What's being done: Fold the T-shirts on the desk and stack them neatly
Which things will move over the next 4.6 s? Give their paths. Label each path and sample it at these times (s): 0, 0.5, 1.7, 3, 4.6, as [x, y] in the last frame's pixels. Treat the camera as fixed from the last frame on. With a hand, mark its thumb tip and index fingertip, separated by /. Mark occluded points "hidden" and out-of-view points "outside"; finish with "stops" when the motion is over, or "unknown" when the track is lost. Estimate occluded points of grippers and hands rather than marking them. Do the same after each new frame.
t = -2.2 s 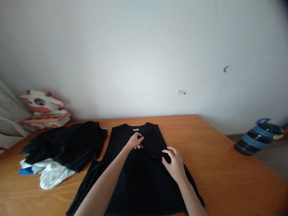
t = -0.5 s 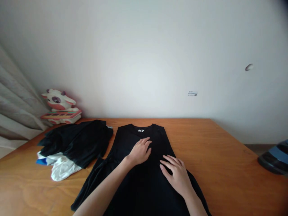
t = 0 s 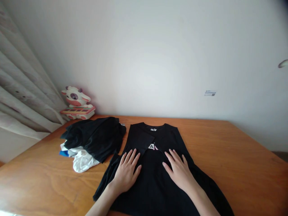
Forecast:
black T-shirt with small white and pink logo: [153, 168] [151, 166] [156, 164] [155, 171] [157, 163]
left hand: [140, 167]/[141, 154] [140, 166]/[141, 154] [158, 139]/[156, 141] [149, 139]/[148, 139] [111, 176]/[114, 172]
right hand: [164, 162]/[164, 152] [158, 141]/[157, 142] [185, 147]/[182, 147] [181, 163]/[178, 162] unknown

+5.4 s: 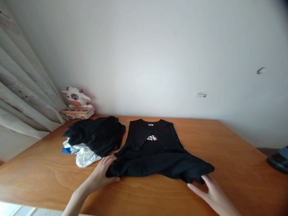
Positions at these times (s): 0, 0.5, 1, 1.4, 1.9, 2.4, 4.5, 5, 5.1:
black T-shirt with small white and pink logo: [154, 155] [155, 162] [156, 163] [156, 149] [157, 150] [158, 157] [155, 153] [157, 152] [158, 165]
left hand: [117, 176]/[117, 161] [110, 155]/[113, 145] [107, 146]/[109, 144] [119, 154]/[114, 149] [113, 150]/[112, 149] [119, 163]/[117, 162] [117, 158]/[109, 160] [115, 151]/[109, 156] [111, 166]/[103, 168]
right hand: [191, 184]/[191, 173] [211, 175]/[205, 171] [229, 181]/[215, 168] [191, 164]/[193, 160] [208, 156]/[208, 157] [205, 170]/[205, 169] [198, 168]/[198, 169] [209, 162]/[208, 163] [214, 174]/[214, 173]

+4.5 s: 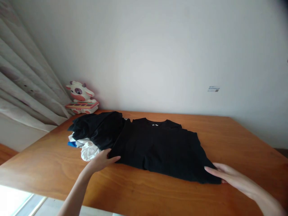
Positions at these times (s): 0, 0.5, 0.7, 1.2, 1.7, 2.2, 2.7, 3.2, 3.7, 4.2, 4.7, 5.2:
black T-shirt with small white and pink logo: [160, 150] [163, 150] [163, 163] [163, 173] [164, 163] [164, 168] [168, 172] [164, 167] [166, 171] [170, 170] stops
left hand: [120, 154]/[112, 155] [118, 147]/[112, 152] [114, 161]/[106, 163] [126, 141]/[122, 141] [123, 124]/[121, 126] [154, 170]/[154, 155] [163, 153]/[162, 145] [146, 137]/[145, 131] [137, 141]/[134, 134] [141, 140]/[138, 133] [142, 139]/[137, 132] [138, 137]/[138, 133]
right hand: [207, 169]/[206, 169] [220, 162]/[218, 163] [226, 175]/[225, 174] [203, 150]/[205, 155] unknown

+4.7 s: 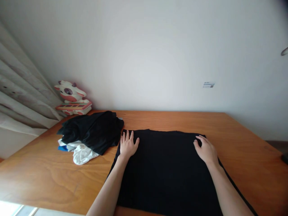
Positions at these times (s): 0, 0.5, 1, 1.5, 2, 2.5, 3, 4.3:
black T-shirt with small white and pink logo: [166, 169] [168, 169] [173, 161] [177, 154] [209, 150] [241, 158] [243, 152] [180, 136]
left hand: [138, 139]/[132, 131] [133, 137]/[133, 133] [139, 142]/[139, 136] [144, 146]/[147, 145] [141, 144]/[145, 143] [148, 149]/[150, 152] [148, 149]/[150, 151] [143, 145]/[144, 138]
right hand: [195, 139]/[196, 136] [195, 140]/[197, 136] [195, 141]/[194, 139] [167, 177]/[160, 155] [169, 157]/[169, 142] [203, 139]/[211, 138] [211, 136]/[220, 136] [173, 140]/[174, 135]

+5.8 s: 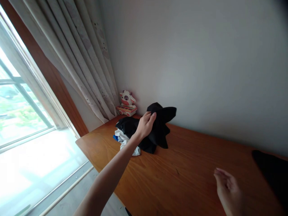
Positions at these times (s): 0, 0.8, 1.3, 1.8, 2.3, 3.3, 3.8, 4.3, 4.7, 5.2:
black T-shirt with red print and white trim: [158, 124] [198, 170] [186, 158] [190, 169] [193, 169] [187, 177] [189, 189] [190, 172] [188, 194] [190, 174]
left hand: [155, 113]/[153, 124] [183, 180]/[182, 160] [168, 148]/[179, 153] [154, 138]/[162, 135] [178, 161]/[177, 157] [176, 162]/[177, 151] [170, 160]/[175, 151] [158, 139]/[161, 133] [149, 160]/[145, 159] [174, 156]/[174, 153]
right hand: [215, 170]/[217, 169] [220, 171]/[208, 166] [204, 178]/[210, 160] [227, 175]/[214, 167] [197, 168]/[207, 164] [193, 164]/[188, 150] [197, 164]/[195, 160] [265, 183]/[261, 184] outside [224, 182]/[221, 173]

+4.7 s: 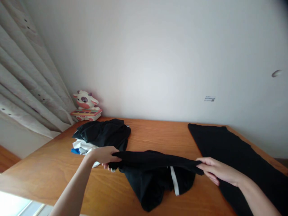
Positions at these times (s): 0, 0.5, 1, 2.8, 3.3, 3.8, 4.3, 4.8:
black T-shirt with red print and white trim: [154, 173] [155, 157] [157, 159] [162, 158] [161, 159] [160, 156] [161, 167] [160, 166]
left hand: [119, 161]/[115, 162] [142, 148]/[142, 145] [143, 164]/[143, 160] [144, 175]/[141, 169] [133, 158]/[133, 159] [125, 149]/[120, 156] [138, 150]/[136, 148] [130, 139]/[127, 140]
right hand: [195, 166]/[197, 172] [175, 152]/[173, 147] [185, 158]/[184, 150] [152, 181]/[151, 166] [175, 166]/[174, 171] [189, 172]/[185, 169] [189, 162]/[188, 164] [182, 158]/[183, 151]

